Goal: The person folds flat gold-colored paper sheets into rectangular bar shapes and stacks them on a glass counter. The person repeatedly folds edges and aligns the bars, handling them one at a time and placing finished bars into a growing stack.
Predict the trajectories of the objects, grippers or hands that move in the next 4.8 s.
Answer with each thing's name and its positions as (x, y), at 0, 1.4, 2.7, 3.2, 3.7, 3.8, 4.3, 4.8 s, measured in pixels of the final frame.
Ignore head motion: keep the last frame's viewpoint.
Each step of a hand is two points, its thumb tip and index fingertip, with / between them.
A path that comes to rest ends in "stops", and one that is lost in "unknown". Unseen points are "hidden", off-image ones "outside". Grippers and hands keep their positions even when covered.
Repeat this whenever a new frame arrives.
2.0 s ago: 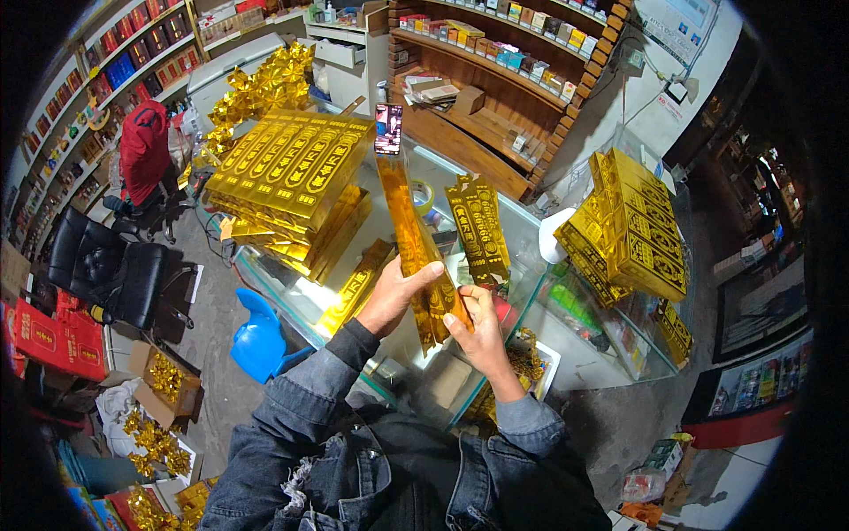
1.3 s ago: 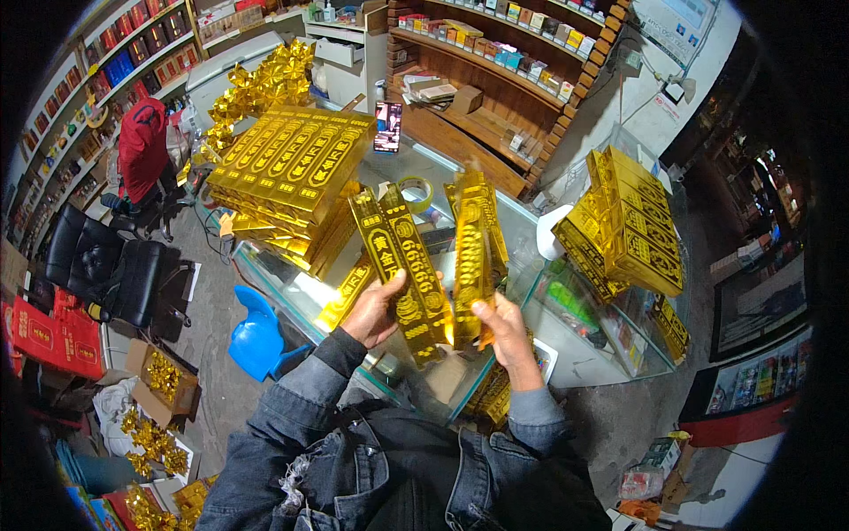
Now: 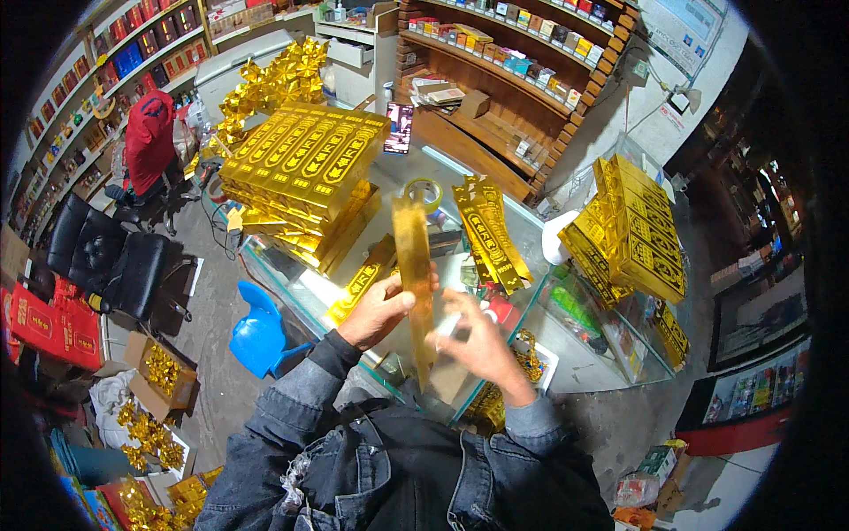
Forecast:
gold paper bar: (415, 281) (451, 330) (439, 286) (456, 317) (451, 322) (450, 320) (455, 330) (455, 315)
left hand: (414, 297)/(433, 272) (421, 376)/(438, 331) (459, 306)/(432, 270) (463, 341)/(442, 284) (453, 346)/(456, 320) (452, 344)/(451, 322) (456, 352)/(450, 324) (462, 372)/(471, 334)
right hand: (432, 328)/(454, 282) (489, 328)/(482, 319) (449, 348)/(462, 321) (483, 331)/(486, 316) (471, 338)/(469, 324) (469, 340)/(464, 323) (464, 328)/(457, 310) (498, 297)/(482, 292)

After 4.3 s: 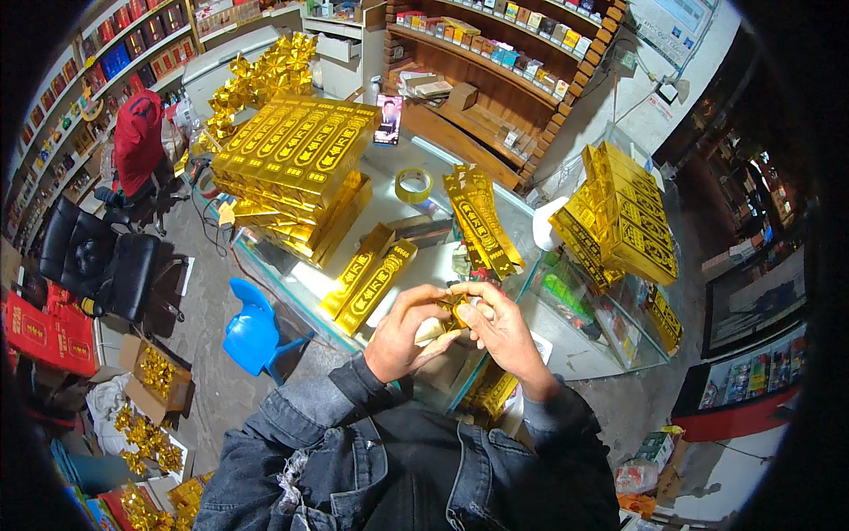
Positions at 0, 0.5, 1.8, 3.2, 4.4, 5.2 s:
gold paper bar: (451, 313) (451, 299) (452, 290) (461, 303) hidden (394, 296)
gold paper bar: (483, 226) (483, 226) (483, 226) (483, 226) (448, 270) (445, 282)
left hand: (453, 336)/(446, 307) (460, 356)/(468, 317) (454, 308)/(445, 266) (456, 328)/(450, 287) (441, 257)/(440, 233) (462, 307)/(437, 268)
right hand: (460, 312)/(453, 294) (493, 280)/(476, 276) (438, 318)/(452, 285) (487, 293)/(473, 284) (458, 330)/(462, 292) (452, 341)/(466, 316)

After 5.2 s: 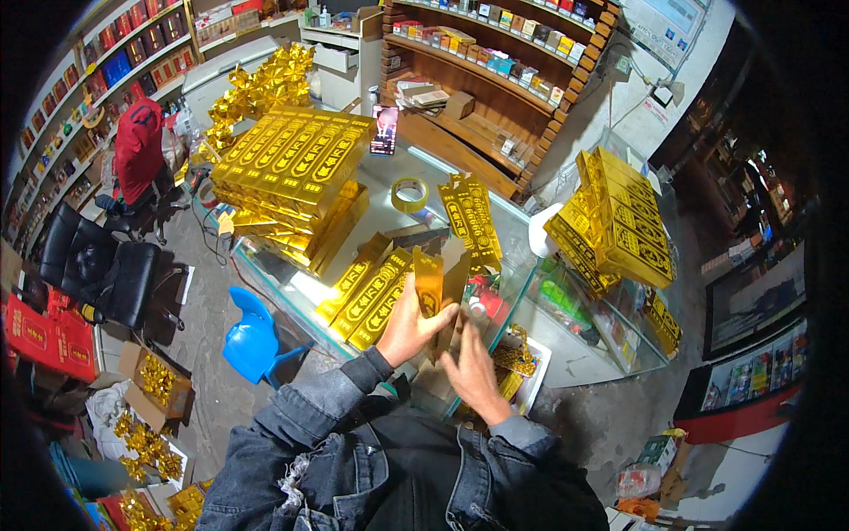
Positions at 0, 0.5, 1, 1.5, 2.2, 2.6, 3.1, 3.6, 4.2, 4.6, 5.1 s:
gold paper bar: (439, 289) (456, 327) (451, 325) (460, 330) (471, 322) (445, 305) (454, 302) (456, 307) (454, 318) (430, 301) (425, 330)
left hand: (457, 314)/(432, 276) (454, 352)/(441, 295) (453, 348)/(453, 322) (455, 354)/(453, 340) (473, 413)/(506, 394) (456, 321)/(426, 268) (446, 327)/(454, 299) (447, 330)/(450, 310) (459, 341)/(444, 308) (443, 314)/(415, 279) (355, 313)/(341, 284)
right hand: (448, 348)/(462, 323) (484, 349)/(481, 335) (465, 343)/(468, 332) (466, 326)/(459, 311) (479, 313)/(467, 313) (445, 342)/(461, 307) (469, 323)/(476, 295) (464, 324)/(462, 308) (465, 314)/(461, 299) (438, 338)/(460, 306) (435, 327)/(444, 321)

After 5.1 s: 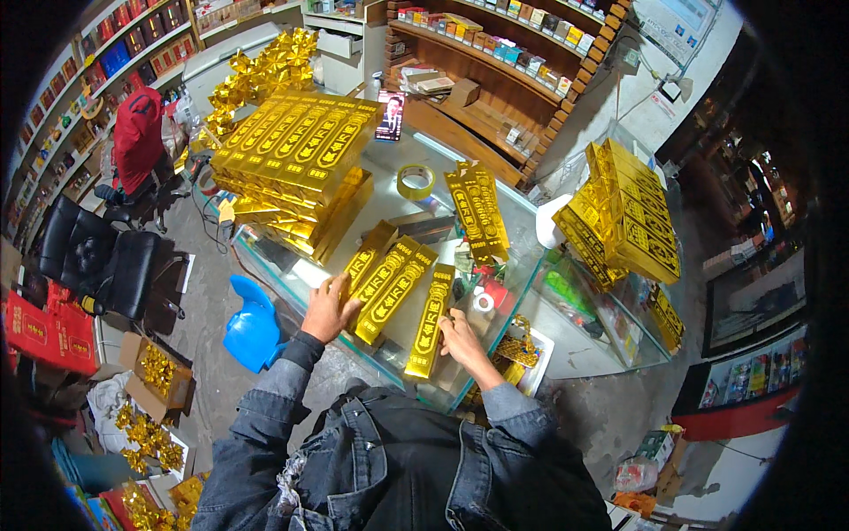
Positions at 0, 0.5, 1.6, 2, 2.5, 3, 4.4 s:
gold paper bar: (397, 293) (417, 296) (417, 283) stops
gold paper bar: (430, 320) (436, 299) (437, 283) stops
gold paper bar: (361, 265) (375, 277) stops
gold paper bar: (379, 279) (395, 290) (395, 280) stops
left hand: (358, 302)/(344, 272) (383, 356)/(384, 306) (380, 338)/(392, 311) (381, 338)/(390, 311) (381, 338)/(392, 311) (382, 338)/(392, 311) (382, 326)/(377, 293)
right hand: (440, 317)/(449, 310) (424, 355)/(431, 315) (428, 341)/(427, 313) (428, 341)/(428, 315) (429, 341)/(429, 317) (431, 340)/(429, 316) (432, 338)/(432, 310)

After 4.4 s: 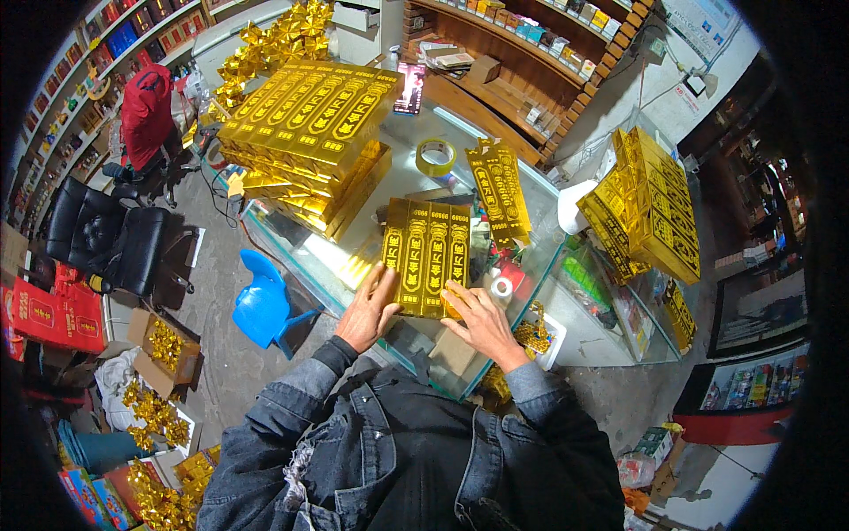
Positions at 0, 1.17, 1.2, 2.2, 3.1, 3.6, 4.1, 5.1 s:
small white tape roll: (501, 287) (501, 287) (501, 287) (471, 311) (470, 317) (498, 291) (483, 288) (442, 211)
left hand: (396, 306)/(391, 272) (387, 295)/(369, 263) (385, 294)/(366, 262) (462, 320)/(469, 292) (444, 302)/(454, 299) (371, 273)/(362, 279) (372, 275)/(367, 282) (396, 319)/(406, 292)
right hand: (446, 321)/(448, 292) (450, 318)/(468, 273) (455, 315)/(473, 272) (487, 318)/(492, 293) (486, 320)/(488, 290) (484, 286)/(490, 284) (474, 285)/(481, 278) (439, 211)/(440, 194)

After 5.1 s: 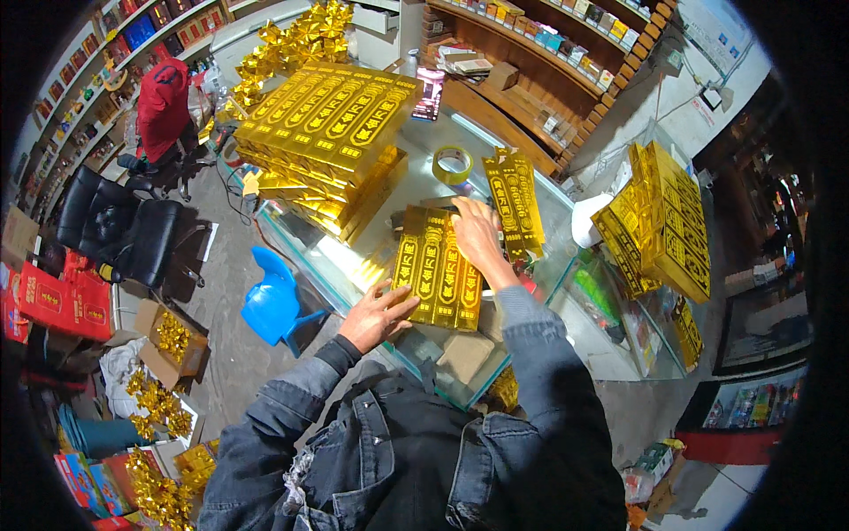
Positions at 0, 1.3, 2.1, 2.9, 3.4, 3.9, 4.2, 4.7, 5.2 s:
gold paper bar: (450, 272) (450, 272) (452, 269) (453, 232) (450, 240) (449, 240) (436, 263) stops
gold paper bar: (471, 281) (471, 281) (474, 273) (438, 227) (433, 232) (434, 229) (419, 253) stops
gold paper bar: (407, 262) (407, 262) (407, 261) (455, 314) (485, 268) (483, 268) (476, 280) stops
gold paper bar: (428, 267) (428, 267) (431, 266) (442, 295) (467, 254) (466, 255) (456, 275) stops
small white tape roll: (456, 219) hidden hidden (434, 236) (389, 247) (404, 248) (474, 295) (493, 318) hidden
left hand: (406, 325)/(417, 299) (413, 324)/(411, 283) (405, 288)/(389, 266) (430, 296)/(446, 295) (437, 338)/(459, 349) (408, 312)/(412, 287) (408, 313)/(412, 286) (406, 313)/(410, 285) (422, 303)/(409, 260)
right hand: (454, 219)/(455, 202) (431, 332)/(454, 296) (484, 298)/(484, 284) (442, 248)/(444, 235) (397, 249)/(399, 243) (406, 253)/(412, 248) (472, 286)/(478, 283) (483, 314)/(490, 313) (472, 312)/(480, 310)

